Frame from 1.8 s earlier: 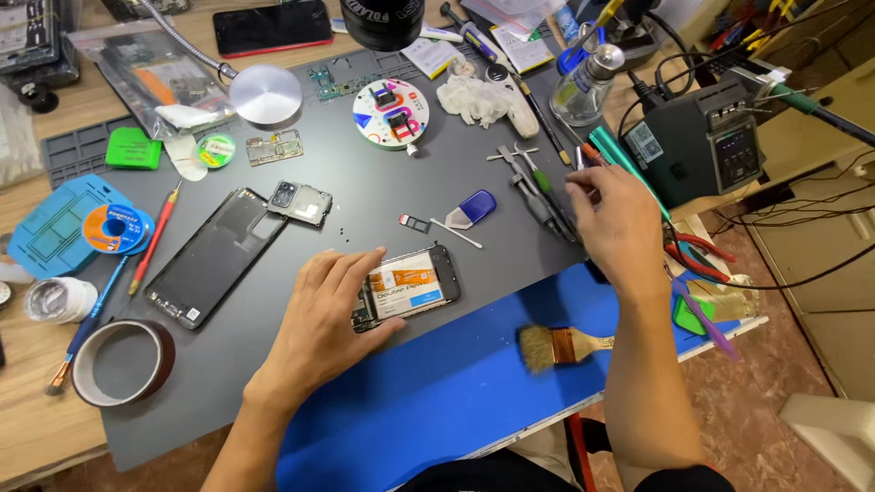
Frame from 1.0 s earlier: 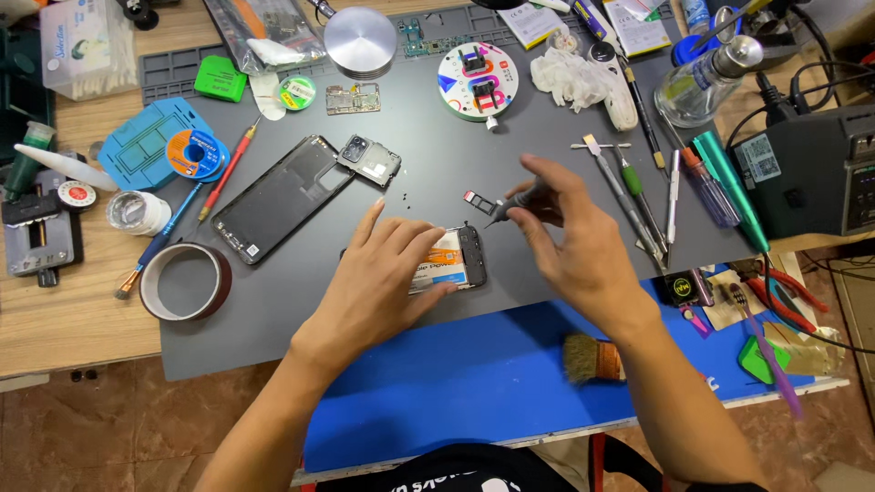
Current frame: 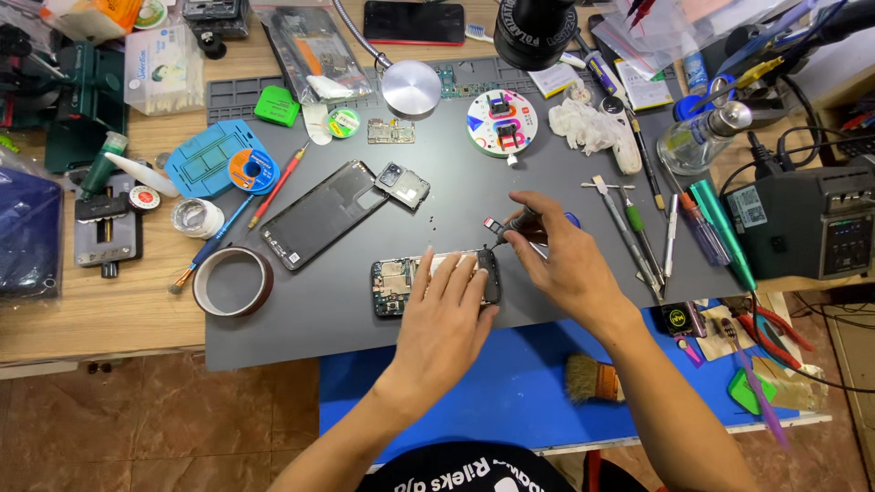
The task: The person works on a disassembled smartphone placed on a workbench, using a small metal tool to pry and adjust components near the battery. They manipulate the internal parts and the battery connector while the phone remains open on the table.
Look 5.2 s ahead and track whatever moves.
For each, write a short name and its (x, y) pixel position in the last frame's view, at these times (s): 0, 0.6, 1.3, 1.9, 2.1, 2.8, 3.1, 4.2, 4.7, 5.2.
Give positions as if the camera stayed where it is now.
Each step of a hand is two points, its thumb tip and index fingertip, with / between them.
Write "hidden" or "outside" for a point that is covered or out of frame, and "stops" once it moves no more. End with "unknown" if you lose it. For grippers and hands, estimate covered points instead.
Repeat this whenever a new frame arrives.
gray precision screwdriver: (518, 221) (508, 232) (496, 244) (537, 240) (533, 270) hidden hidden (535, 267) (517, 274) (522, 273)
opened smartphone with exposed battery: (427, 282) (430, 280) (428, 283) (453, 289) stops
left hand: (496, 307)/(483, 271) (487, 322)/(484, 294) (485, 326)/(483, 295) (465, 256)/(458, 257) (453, 237)/(451, 235) (451, 229)/(455, 218) (429, 247)/(440, 235) (445, 232)/(443, 227) (460, 260)/(467, 252) (468, 290)/(468, 286)
right hand: (510, 237)/(516, 196) (495, 237)/(518, 234) (514, 254)/(488, 228) (518, 243)/(524, 236) (517, 273)/(523, 263) (501, 270)/(507, 265) (501, 274)/(487, 254) (522, 272)/(525, 263) (508, 280)/(514, 271) (486, 304)/(471, 247)

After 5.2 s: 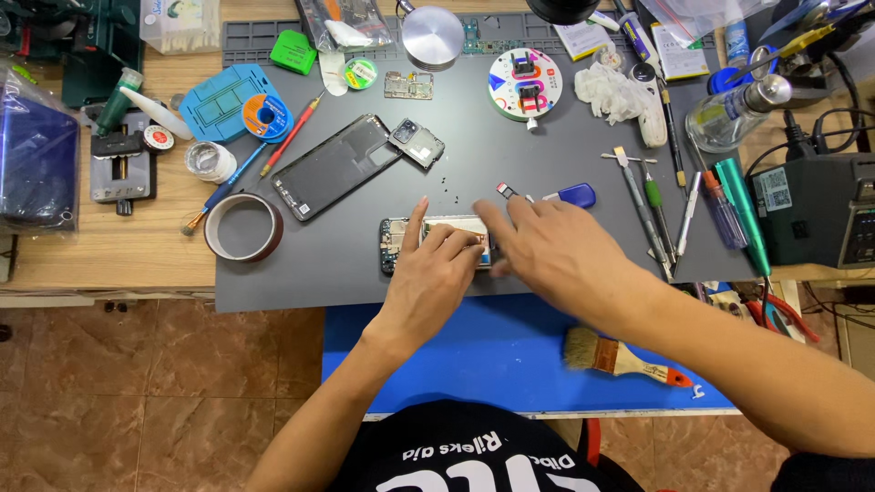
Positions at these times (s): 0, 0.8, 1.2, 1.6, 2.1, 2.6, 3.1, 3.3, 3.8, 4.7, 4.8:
gray precision screwdriver: (536, 238) (544, 237) (546, 253) (514, 254) (505, 259) (550, 249) (598, 181) (609, 178) (611, 168) stops
blue-handled metal pry tool: (571, 197) (571, 197) (571, 197) (571, 197) (571, 197) (571, 197) (571, 197) (571, 197) (581, 201) stops
opened smartphone with exposed battery: (440, 241) (440, 241) (440, 241) (440, 241) (440, 241) (440, 241) (440, 241) (440, 241) (440, 241) (471, 232) (477, 232)
left hand: (477, 253)/(477, 249) (471, 212)/(460, 211) (453, 188)/(456, 175) (491, 246)/(494, 237) (486, 261)/(489, 248) (509, 257)/(497, 259) (466, 187)/(463, 184) (493, 212)/(493, 207) (492, 212)/(490, 209) (483, 267)/(477, 213) (483, 267)/(482, 208)
right hand: (494, 267)/(483, 208) (535, 244)/(539, 232) (535, 260)/(541, 252) (523, 269)/(532, 259) (514, 269)/(513, 254) (548, 257)/(546, 246) (598, 189)/(604, 179) (594, 188)/(594, 174) (577, 208)/(590, 187) (581, 213)/(579, 204) (583, 210)/(584, 199)

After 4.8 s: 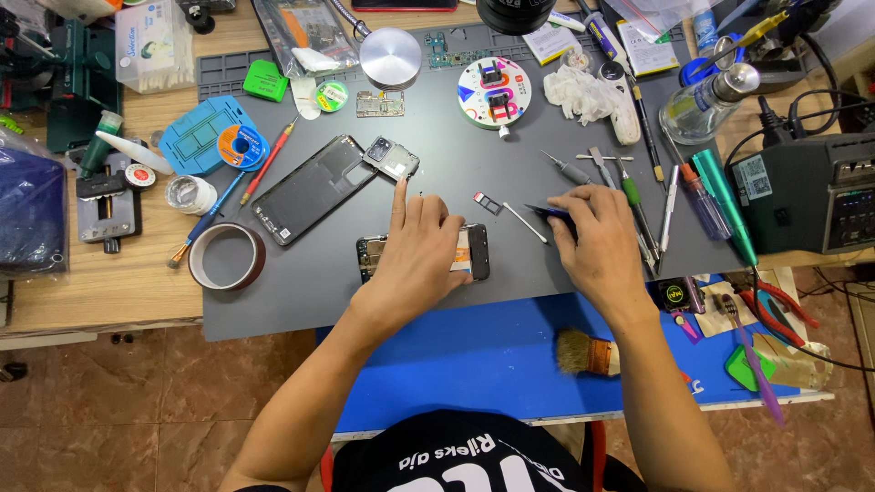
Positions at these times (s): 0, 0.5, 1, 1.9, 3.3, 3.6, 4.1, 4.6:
blue-handled metal pry tool: (552, 215) (546, 220) (546, 220) (546, 225) (519, 253) (518, 253) (525, 249) (520, 243)
opened smartphone with exposed battery: (427, 256) (416, 272) (401, 285) (434, 264) (420, 257) (419, 255) (423, 258) (410, 259)
left hand: (462, 279)/(455, 221) (470, 271)/(464, 244) (470, 268)/(463, 248) (466, 243)/(462, 223) (484, 285)/(471, 230) stops
right hand: (556, 216)/(554, 205) (492, 254)/(489, 244) (481, 254)/(480, 250) (562, 218)/(573, 215) (503, 247)/(506, 244) (507, 245)/(505, 246) (510, 236)/(508, 237) (498, 234)/(502, 233)

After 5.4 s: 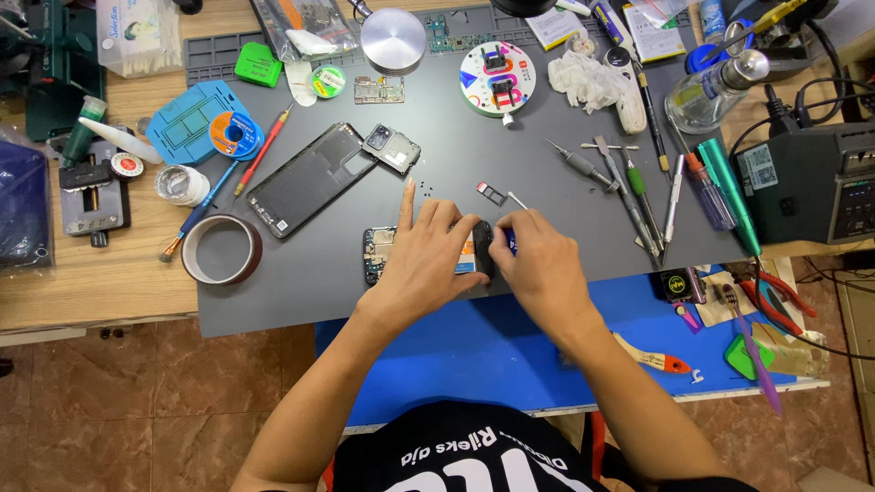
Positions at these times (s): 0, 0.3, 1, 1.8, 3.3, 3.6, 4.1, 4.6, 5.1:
blue-handled metal pry tool: (510, 239) (506, 238) (525, 262) hidden (531, 267) (532, 267) (537, 263) (545, 262) (536, 253)
left hand: (482, 279)/(474, 221) (483, 279)/(473, 222) (476, 281)/(475, 221) (477, 280)/(475, 220) (493, 262)/(479, 220) (489, 268)/(483, 219) (485, 276)/(484, 215) (479, 277)/(478, 216) (478, 278)/(481, 217)
right hand: (502, 229)/(503, 231) (500, 230)/(504, 229) (504, 257)/(507, 256) (497, 253)/(499, 255) (512, 257)/(515, 255) (515, 258)/(518, 255) (523, 253)/(524, 251) (529, 251)/(531, 248) (526, 248)/(523, 237)

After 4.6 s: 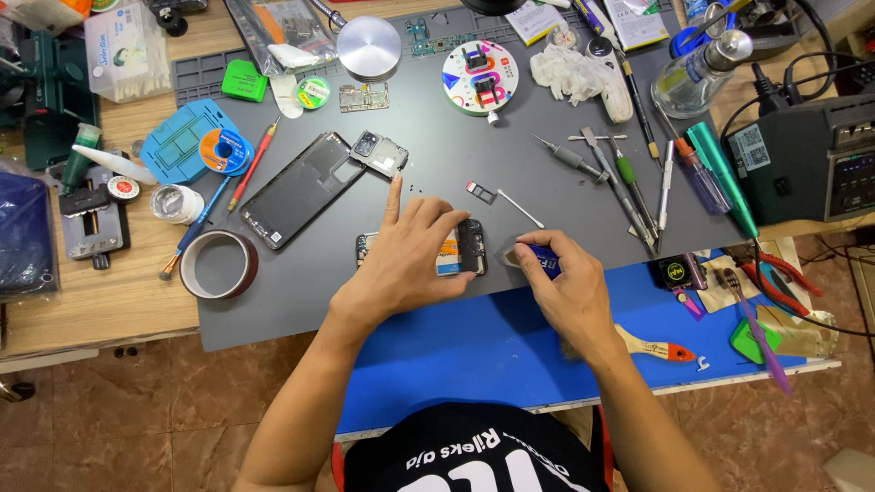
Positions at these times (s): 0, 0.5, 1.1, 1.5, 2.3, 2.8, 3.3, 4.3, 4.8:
blue-handled metal pry tool: (536, 258) (526, 249) (542, 237) stops
left hand: (471, 276)/(466, 216) (470, 278)/(469, 217) (467, 282)/(465, 223) (461, 283)/(466, 225) (467, 280)/(473, 220) (478, 277)/(479, 211) (440, 259)/(444, 213) (449, 264)/(453, 242) (457, 264)/(459, 244)
right hand: (517, 248)/(520, 245) (514, 245)/(510, 234) (511, 254)/(502, 242) (508, 253)/(500, 243) (476, 265)/(480, 248) (482, 259)/(493, 240) (487, 252)/(491, 244) (493, 253)/(492, 233) (496, 254)/(498, 231)

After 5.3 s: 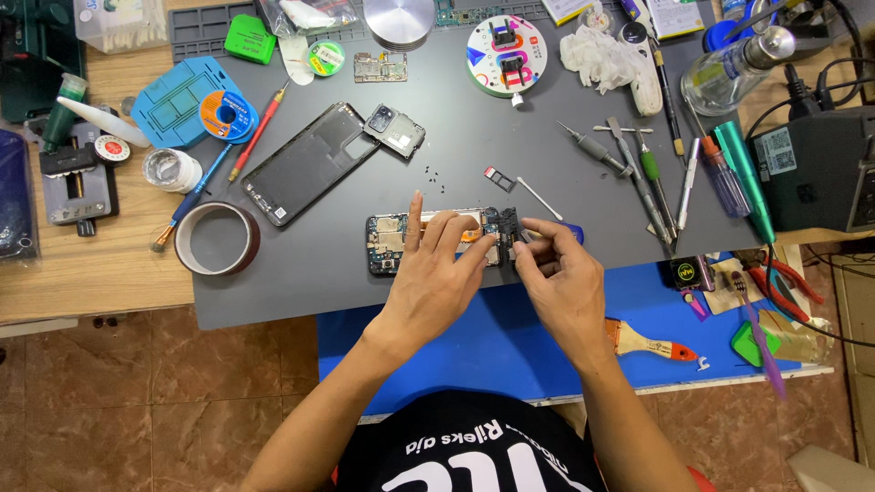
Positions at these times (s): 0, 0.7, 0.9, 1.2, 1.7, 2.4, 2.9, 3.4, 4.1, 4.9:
left hand: (481, 254)/(489, 238) (493, 251)/(497, 233) (494, 250)/(498, 236) (488, 247)/(491, 234) (428, 226)/(438, 213) (463, 230)/(479, 219) (466, 226)/(482, 224) (436, 226)/(457, 202) (384, 213)/(391, 195) (384, 213)/(392, 197)
right hand: (520, 247)/(525, 224) (524, 245)/(529, 221) (524, 246)/(529, 222) (524, 246)/(530, 223) (525, 244)/(529, 223) (519, 246)/(526, 224) (521, 248)/(526, 227) (533, 253)/(532, 236) (503, 208)/(499, 208) (487, 217)/(491, 220)

